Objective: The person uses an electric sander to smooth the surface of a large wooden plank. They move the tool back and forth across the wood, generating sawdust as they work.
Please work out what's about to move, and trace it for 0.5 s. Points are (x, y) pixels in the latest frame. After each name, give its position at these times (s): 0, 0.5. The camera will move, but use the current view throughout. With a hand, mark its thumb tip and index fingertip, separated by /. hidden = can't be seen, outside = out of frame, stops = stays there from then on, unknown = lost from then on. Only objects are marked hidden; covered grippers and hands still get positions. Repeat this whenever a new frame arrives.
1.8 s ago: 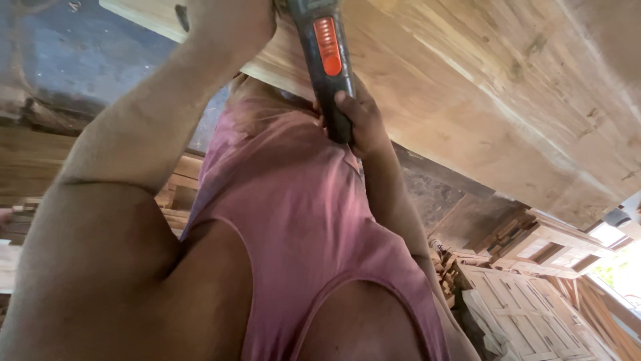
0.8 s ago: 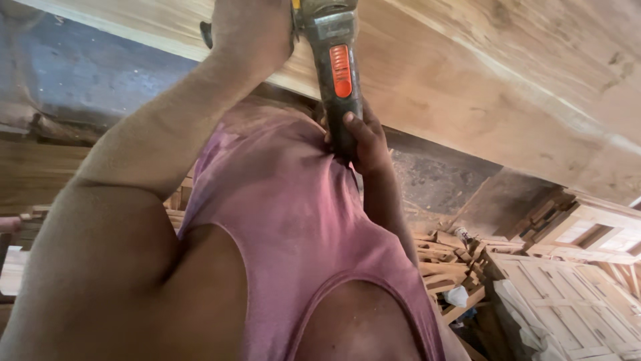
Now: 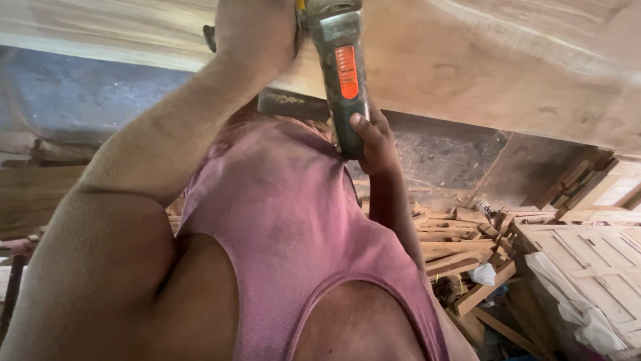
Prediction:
dark green electric sander with orange switch: (346, 73) (394, 86)
left hand: (288, 26)/(283, 13) (343, 45)/(338, 37)
right hand: (357, 117)/(341, 95) (398, 130)/(385, 112)

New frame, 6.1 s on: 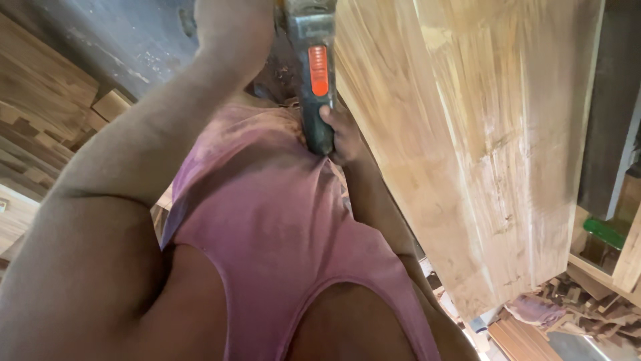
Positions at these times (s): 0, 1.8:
dark green electric sander with orange switch: (317, 72) (397, 45)
left hand: (259, 13)/(260, 9) outside
right hand: (326, 108)/(309, 96) (407, 79)/(381, 74)

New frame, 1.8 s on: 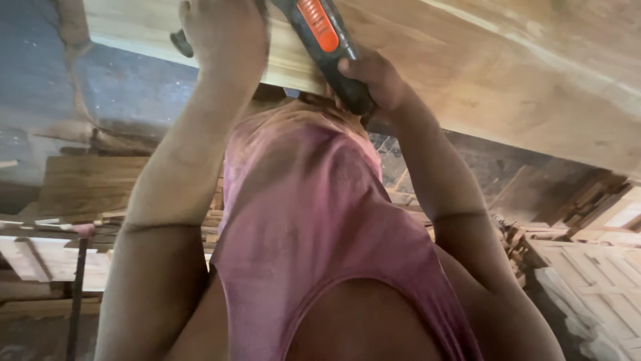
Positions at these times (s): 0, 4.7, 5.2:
dark green electric sander with orange switch: (319, 27) (128, 101) (280, 105)
right hand: (343, 62)/(327, 63) (164, 139)/(166, 108) (296, 138)/(284, 127)

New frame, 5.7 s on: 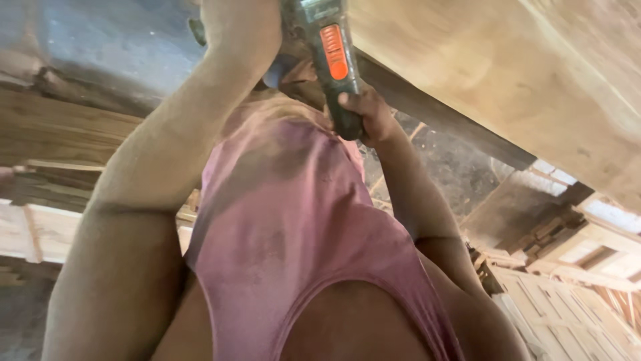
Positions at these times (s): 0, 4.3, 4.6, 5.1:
dark green electric sander with orange switch: (334, 53) outside outside (429, 37)
right hand: (342, 98)/(326, 85) outside outside (428, 55)/(414, 32)

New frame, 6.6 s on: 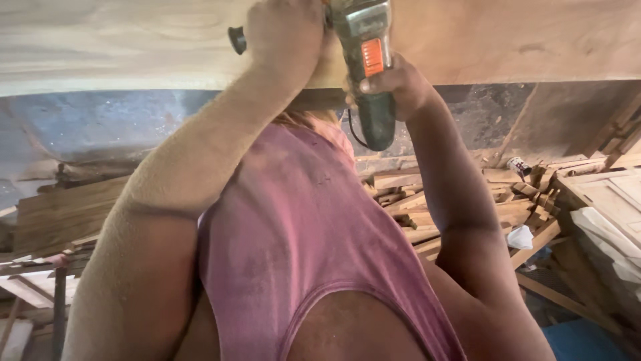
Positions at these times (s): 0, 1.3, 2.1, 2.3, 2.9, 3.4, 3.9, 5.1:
dark green electric sander with orange switch: (371, 61) (273, 85) (413, 75) (441, 75) (510, 63) (449, 42) (369, 46) (467, 64)
left hand: (314, 12)/(306, 13) (220, 59)/(195, 55) (350, 52)/(342, 46) (376, 50)/(374, 45) unknown
right hand: (369, 87)/(350, 67) (273, 111)/(257, 83) (414, 100)/(396, 78) (446, 101)/(424, 74) (503, 85)/(484, 58) (445, 67)/(427, 43) (370, 76)/(355, 48) (470, 89)/(450, 65)

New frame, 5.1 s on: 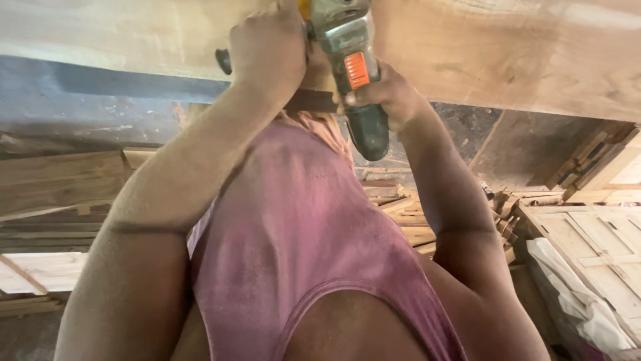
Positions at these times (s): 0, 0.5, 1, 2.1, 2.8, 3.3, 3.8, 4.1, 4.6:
dark green electric sander with orange switch: (357, 74) (269, 62) (397, 64) (499, 87) (391, 66) (367, 59) (269, 55) (228, 78) (367, 64)
left hand: (295, 34)/(286, 18) (213, 31)/(212, 26) (340, 29)/(337, 13) (447, 51)/(445, 43) unknown
right hand: (353, 101)/(341, 73) (279, 92)/(284, 50) (402, 91)/(388, 59) (507, 111)/(483, 84) (386, 89)/(372, 60) (364, 85)/(347, 61) (270, 80)/(254, 69) (199, 72)/(200, 76) (372, 92)/(353, 65)

